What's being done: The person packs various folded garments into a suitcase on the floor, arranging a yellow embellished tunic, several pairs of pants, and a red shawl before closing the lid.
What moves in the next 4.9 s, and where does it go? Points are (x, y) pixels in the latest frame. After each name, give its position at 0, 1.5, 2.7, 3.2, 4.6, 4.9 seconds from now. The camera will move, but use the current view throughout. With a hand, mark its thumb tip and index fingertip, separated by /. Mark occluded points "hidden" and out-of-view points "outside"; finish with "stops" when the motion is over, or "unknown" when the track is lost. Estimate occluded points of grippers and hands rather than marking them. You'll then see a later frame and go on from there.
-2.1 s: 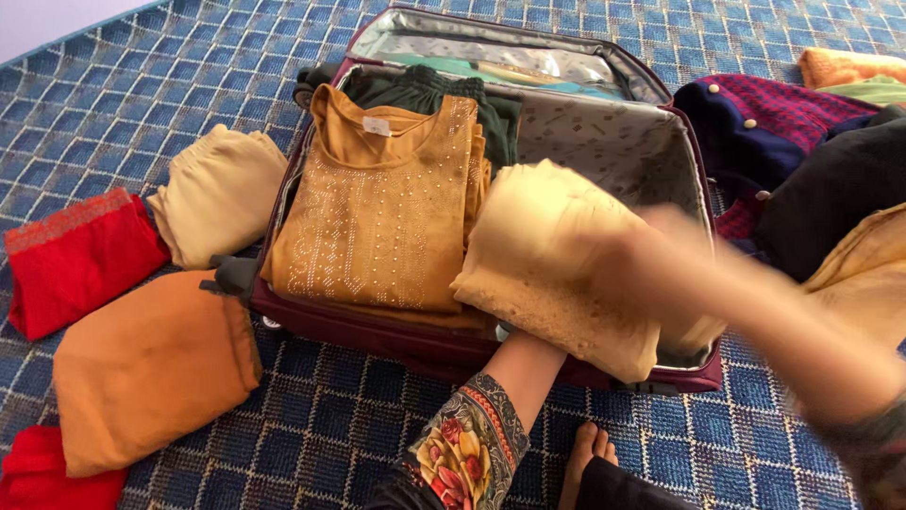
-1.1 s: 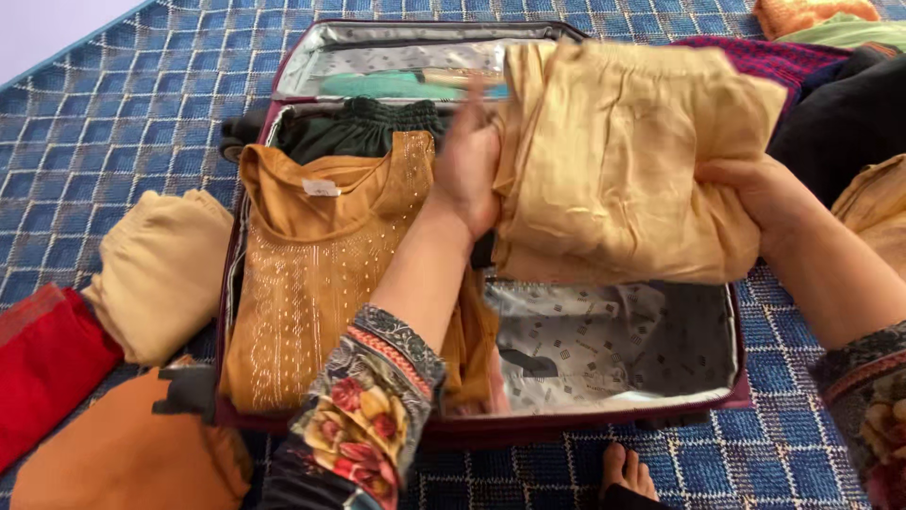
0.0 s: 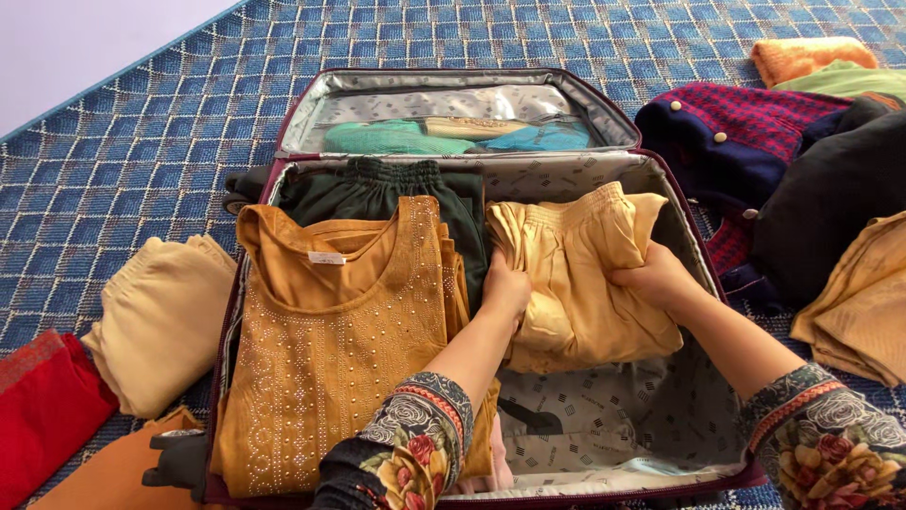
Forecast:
pale yellow folded pants: (580, 276) (571, 284) (570, 276) (557, 256) (557, 267) (557, 267)
left hand: (517, 277)/(498, 246) (578, 272)/(584, 220) (536, 275)/(491, 263) (516, 254)/(476, 243) (540, 261)/(527, 232) (539, 261)/(526, 233)
right hand: (607, 276)/(606, 254) (596, 273)/(597, 225) (595, 260)/(634, 245) (584, 256)/(608, 225) (551, 261)/(549, 232) (549, 259)/(548, 232)

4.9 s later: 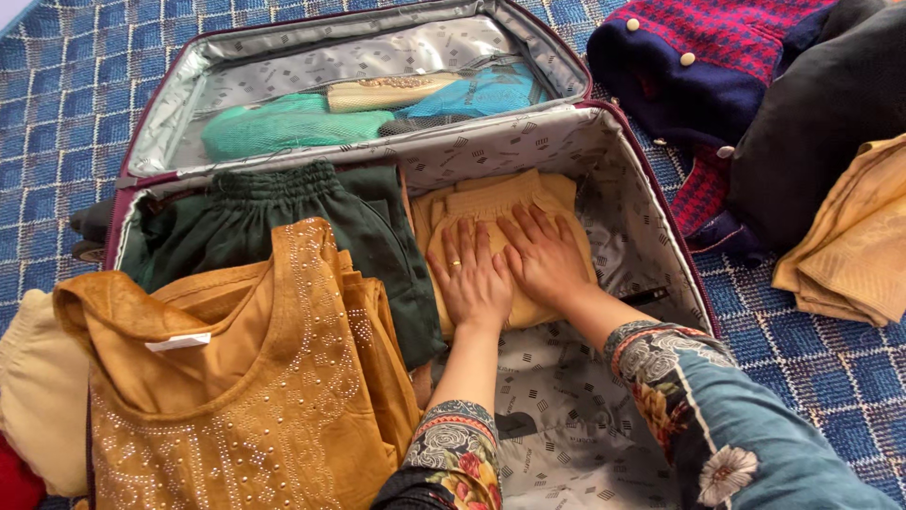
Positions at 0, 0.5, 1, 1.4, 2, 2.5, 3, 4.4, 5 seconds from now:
left hand: (497, 255)/(479, 222) (495, 266)/(476, 221) (502, 217)/(486, 148) (204, 468)/(160, 383) outside outside outside outside outside
right hand: (508, 252)/(504, 218) (512, 250)/(507, 221) (506, 221)/(505, 204) (237, 403)/(237, 372) outside outside outside outside outside

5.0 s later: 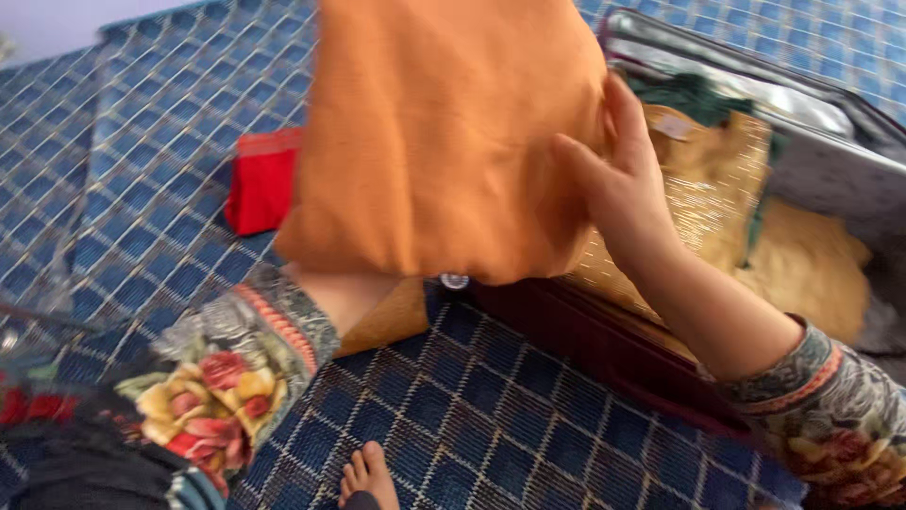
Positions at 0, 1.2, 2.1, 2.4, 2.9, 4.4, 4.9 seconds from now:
orange folded garment: (446, 135) (678, 255) (781, 288) (782, 307) (894, 361) (814, 245) (814, 245)
left hand: (419, 417)/(439, 403) (585, 167)/(631, 179) (710, 230)/(694, 209) (747, 256)/(720, 226) (816, 304)/(804, 312) (755, 250)/(752, 207) (742, 239)/(737, 203)
right hand: (560, 141)/(601, 74) (811, 280)/(747, 277) (886, 292)/(845, 276) (891, 305)/(850, 296) outside (778, 255)/(812, 222) (767, 260)/(800, 225)

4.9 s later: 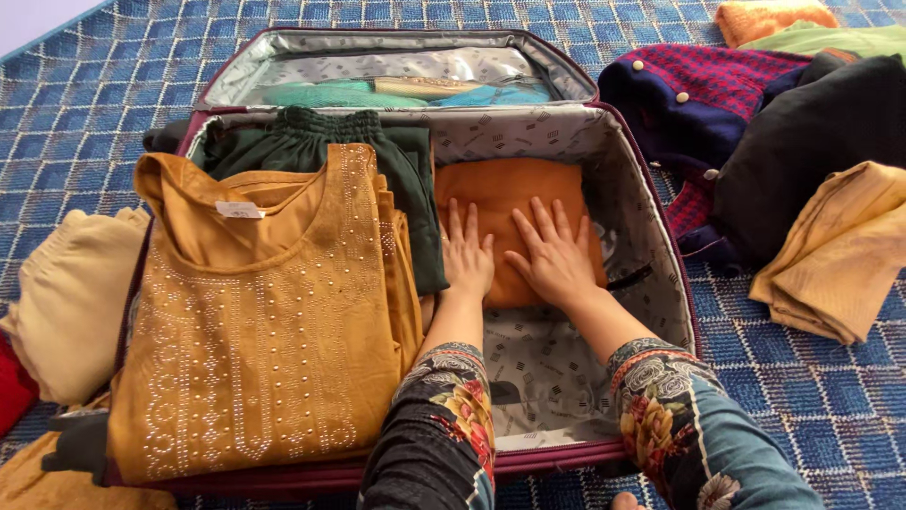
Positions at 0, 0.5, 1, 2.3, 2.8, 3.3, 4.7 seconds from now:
left hand: (490, 234)/(470, 201) (482, 243)/(464, 208) (526, 255)/(519, 213) (539, 293)/(525, 265) (346, 285)/(314, 225) (273, 235)/(248, 197) (272, 262)/(244, 210)
right hand: (507, 255)/(518, 209) (503, 259)/(514, 214) (535, 243)/(543, 204) (525, 258)/(530, 217) (425, 259)/(423, 200) (272, 256)/(282, 212) (267, 325)/(270, 261)

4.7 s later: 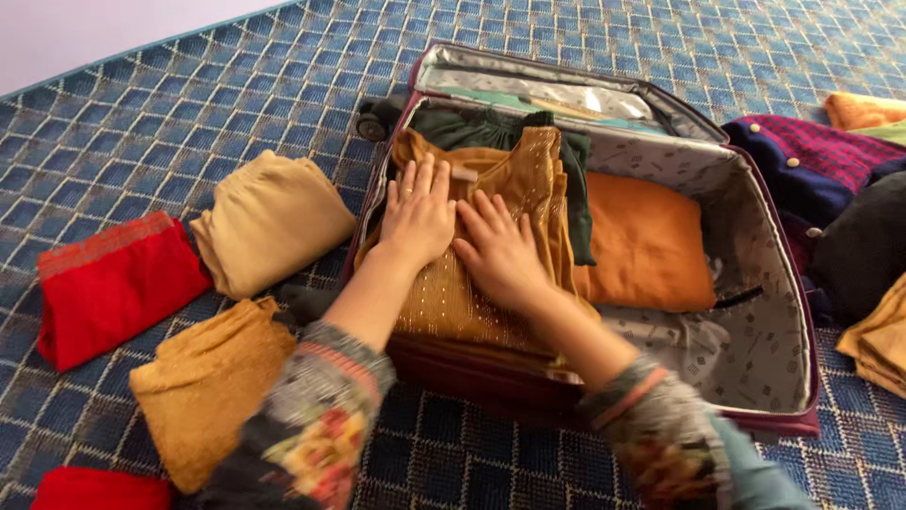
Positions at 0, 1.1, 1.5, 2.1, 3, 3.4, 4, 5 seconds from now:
mustard embellished tunic: (467, 248) (492, 218) (548, 275) (501, 163) (485, 183) (494, 180) (487, 172) (497, 169)
left hand: (454, 204)/(439, 161) (423, 202)/(487, 196) (415, 213)/(465, 202) (440, 156)/(417, 124) (454, 132)/(439, 118) (453, 127)/(439, 118) (468, 130)/(454, 109) (473, 155)/(469, 130)
right hand: (456, 245)/(464, 199) (606, 279)/(568, 228) (664, 313)/(613, 293) (577, 188)/(545, 155) (488, 142)/(505, 123) (491, 131)/(495, 117) (470, 161)/(482, 131) (529, 154)/(554, 118)

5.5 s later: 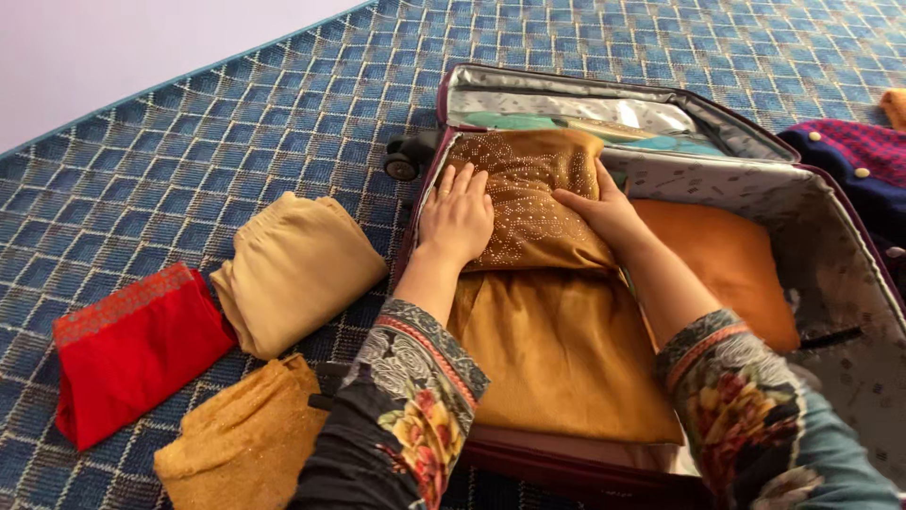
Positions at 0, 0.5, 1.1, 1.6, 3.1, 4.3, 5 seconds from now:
left hand: (485, 194)/(480, 167) (485, 194)/(478, 160) (605, 191)/(592, 154) (607, 203)/(603, 161) (584, 233)/(581, 180) (498, 173)/(489, 142) (646, 202)/(649, 172)
right hand: (559, 192)/(580, 152) (514, 186)/(525, 154) (626, 218)/(595, 217) (613, 233)/(583, 230) (619, 307)/(620, 314) (552, 186)/(544, 160) (586, 242)/(582, 221)

